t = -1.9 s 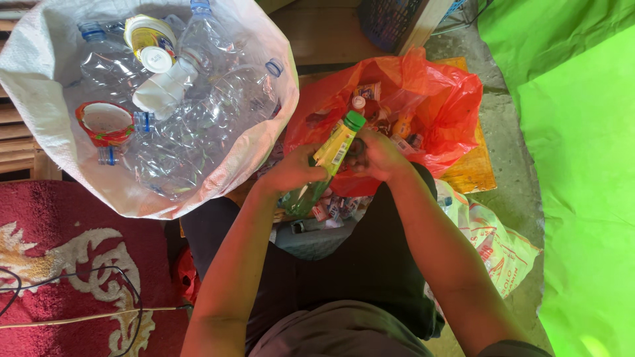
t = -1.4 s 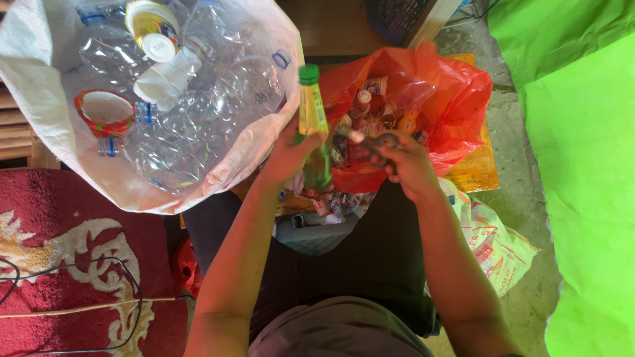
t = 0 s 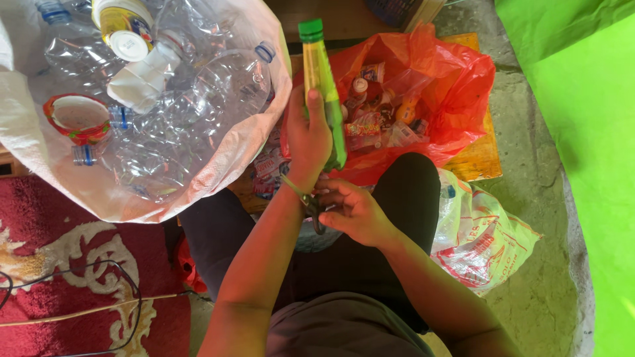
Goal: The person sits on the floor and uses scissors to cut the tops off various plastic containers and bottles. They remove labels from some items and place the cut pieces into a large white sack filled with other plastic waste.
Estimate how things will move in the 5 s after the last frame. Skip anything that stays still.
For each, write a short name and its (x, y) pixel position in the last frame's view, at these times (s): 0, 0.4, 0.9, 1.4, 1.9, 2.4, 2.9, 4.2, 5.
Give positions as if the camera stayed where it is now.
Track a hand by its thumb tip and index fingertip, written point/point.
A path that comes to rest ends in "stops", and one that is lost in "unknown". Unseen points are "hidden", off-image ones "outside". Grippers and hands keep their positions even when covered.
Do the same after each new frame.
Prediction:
green plastic bottle with yellow label: (324, 99) (328, 100) (332, 93) (333, 92) (328, 102) (330, 101) (333, 99) (347, 105) (329, 119)
green bottle cap: (311, 29) (326, 35) (342, 34) (349, 34) (324, 31) (322, 24) (327, 28) (341, 22) (310, 33)
black-handled scissors: (309, 203) (344, 173) (359, 162) (368, 155) (366, 141) (373, 157) (370, 162) (386, 166) (388, 166)
left hand: (313, 92)/(325, 95) (305, 98)/(325, 87) (316, 99)/(321, 80) (321, 100)/(320, 81) (323, 98)/(330, 92) (339, 122)/(333, 91) (343, 122)/(335, 98) (342, 136)/(332, 86) (318, 110)/(332, 95)
right hand: (324, 217)/(316, 186) (361, 193)/(336, 182) (389, 183)/(352, 176) (397, 173)/(358, 168) (384, 153)/(355, 145) (408, 180)/(364, 174) (400, 187)/(360, 166) (429, 183)/(374, 181) (419, 195)/(377, 175)

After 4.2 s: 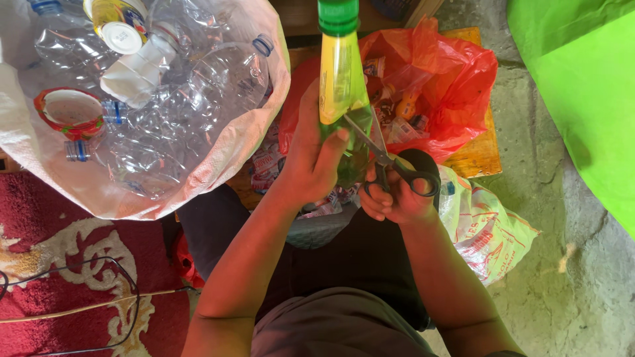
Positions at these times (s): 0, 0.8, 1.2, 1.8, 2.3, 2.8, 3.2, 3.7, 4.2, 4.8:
green plastic bottle with yellow label: (344, 99) (327, 114) (307, 108) (329, 126) (305, 123) (311, 126) (305, 130) (330, 150) (325, 150) (312, 136)
green bottle cap: (338, 13) (307, 25) (277, 16) (326, 35) (298, 33) (308, 45) (290, 41) (349, 58) (328, 80) (291, 49)
black-handled scissors: (385, 162) (387, 162) (374, 163) (372, 176) (372, 180) (379, 186) (367, 179) (365, 206) (383, 211) (380, 214)
left hand: (339, 132)/(329, 80) (315, 105)/(329, 90) (309, 106)/(308, 68) (330, 133)/(342, 94) (289, 117)/(334, 93) (300, 131)/(334, 99) (289, 128)/(321, 108) (283, 140)/(315, 104) (332, 176)/(320, 119) (285, 143)/(301, 115)
right hand: (429, 179)/(373, 177) (418, 191)/(376, 171) (413, 183)/(365, 179) (411, 203)/(361, 190) (419, 197)/(365, 200) (425, 203)/(373, 206) (399, 209)/(356, 190) (365, 250)/(353, 208) (396, 257)/(367, 211) (416, 235)/(368, 223)

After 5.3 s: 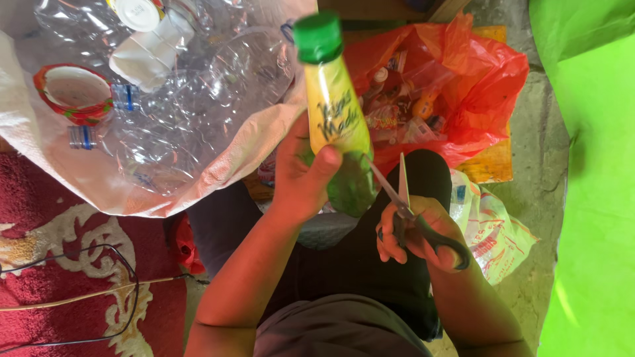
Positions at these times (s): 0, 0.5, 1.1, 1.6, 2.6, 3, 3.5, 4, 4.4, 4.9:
green plastic bottle with yellow label: (338, 122) (341, 137) (340, 148) (330, 135) (349, 133) (342, 130) (315, 130) (313, 141) (336, 141) (328, 141)
green bottle cap: (317, 34) (318, 57) (308, 100) (285, 66) (365, 36) (366, 65) (323, 54) (320, 71) (370, 95) (355, 67)
black-handled scissors: (407, 213) (413, 219) (419, 207) (407, 207) (390, 100) (384, 119) (355, 138) (356, 135) hidden hidden
left hand: (332, 152)/(336, 105) (363, 203)/(339, 103) (366, 230)/(343, 119) (373, 218)/(338, 110) (330, 156)/(335, 116) (360, 163)/(340, 105) (336, 157)/(318, 109) (333, 163)/(314, 114) (344, 161)/(328, 113) (329, 157)/(348, 134)
right hand: (452, 259)/(387, 228) (467, 265)/(395, 235) (489, 220)/(412, 245) (469, 230)/(381, 202) (378, 115)/(384, 106) (381, 134)/(390, 127) (355, 147)/(359, 140) (348, 155)/(351, 151) (387, 82)/(391, 78) (350, 64)/(346, 56)

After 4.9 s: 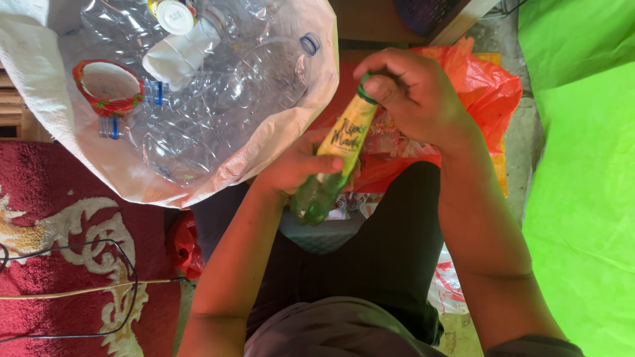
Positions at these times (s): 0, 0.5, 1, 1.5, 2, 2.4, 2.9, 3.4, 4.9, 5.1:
green plastic bottle with yellow label: (339, 152) (335, 107) (321, 150) (309, 137) (345, 137) (367, 109) (279, 80) (199, 42) (197, 47) (216, 68)
green bottle cap: (370, 85) (324, 63) (350, 50) hidden hidden hidden hidden hidden hidden hidden
left hand: (340, 167)/(357, 146) (354, 142)/(330, 97) (303, 156)/(334, 122) (323, 134)/(319, 122) (363, 182)/(328, 117) (359, 169)/(349, 131) (291, 139)/(263, 109) (204, 80)/(179, 25) (212, 67)/(167, 22) (255, 104)/(228, 62)
right hand: (366, 82)/(363, 75) (297, 80)/(323, 47) (371, 44)/(332, 58) (323, 143)/(321, 139) (377, 78)/(343, 101) (413, 46)/(376, 79) (277, 29)/(281, 24) (200, 36)/(178, 1) (207, 36)/outside (278, 50)/(281, 12)

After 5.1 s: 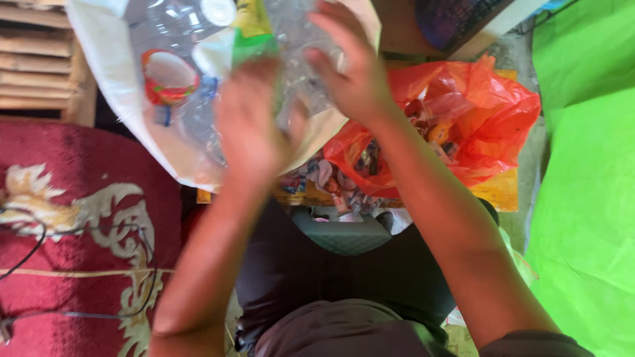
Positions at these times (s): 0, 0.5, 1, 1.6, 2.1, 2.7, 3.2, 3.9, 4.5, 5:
black-handled scissors: (371, 156) (371, 156) (382, 174) (401, 171) (409, 169) (413, 174) (436, 183) (420, 193) (432, 212) (420, 202)
plastic drink cup with yellow lid: hidden hidden (385, 129) (383, 132) (389, 136) (398, 141) (395, 145) (375, 157) (379, 168) (392, 184)
left hand: (296, 99)/(279, 59) (376, 177)/(383, 169) (371, 163)/(362, 138) (380, 154)/(380, 140) (384, 155)/(378, 139) (398, 154)/(384, 129) (392, 166)/(384, 132) (384, 166)/(370, 133) (385, 173)/(377, 144) (397, 191)/(392, 163)
right hand: (316, 53)/(322, 20) (396, 168)/(395, 164) (377, 184)/(383, 179) (396, 172)/(398, 178) (405, 173)/(407, 177) (423, 180)/(416, 179) (451, 192)/(425, 182) (431, 219)/(407, 181) (469, 228)/(414, 211) (448, 223)/(406, 204)

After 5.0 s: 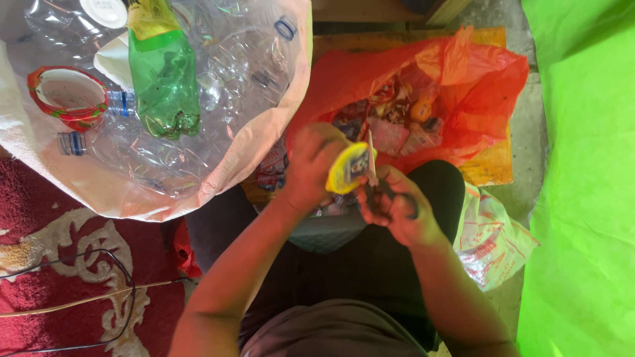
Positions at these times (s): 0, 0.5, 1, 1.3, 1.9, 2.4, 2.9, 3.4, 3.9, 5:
black-handled scissors: (376, 184) (376, 191) (385, 191) (404, 202) (399, 194) (392, 202) (390, 200) (383, 152) (373, 150) (393, 161)
plastic drink cup with yellow lid: (346, 168) (341, 163) (347, 172) (346, 194) (357, 178) (373, 173) (364, 165) (351, 141) (337, 137) (346, 159)
left hand: (358, 173)/(344, 145) (360, 172)/(344, 135) (361, 186)/(355, 148) (347, 225)/(369, 183) (347, 205)/(348, 145) (370, 200)/(365, 143) (363, 192)/(362, 137) (341, 156)/(353, 128) (342, 156)/(340, 120) (344, 173)/(358, 143)
right hand: (407, 205)/(369, 186) (394, 229)/(372, 191) (414, 222)/(385, 192) (444, 226)/(405, 211) (438, 217)/(399, 201) (429, 220)/(387, 199) (438, 224)/(390, 202) (409, 160)/(385, 158) (392, 157)/(375, 156) (427, 171)/(397, 171)

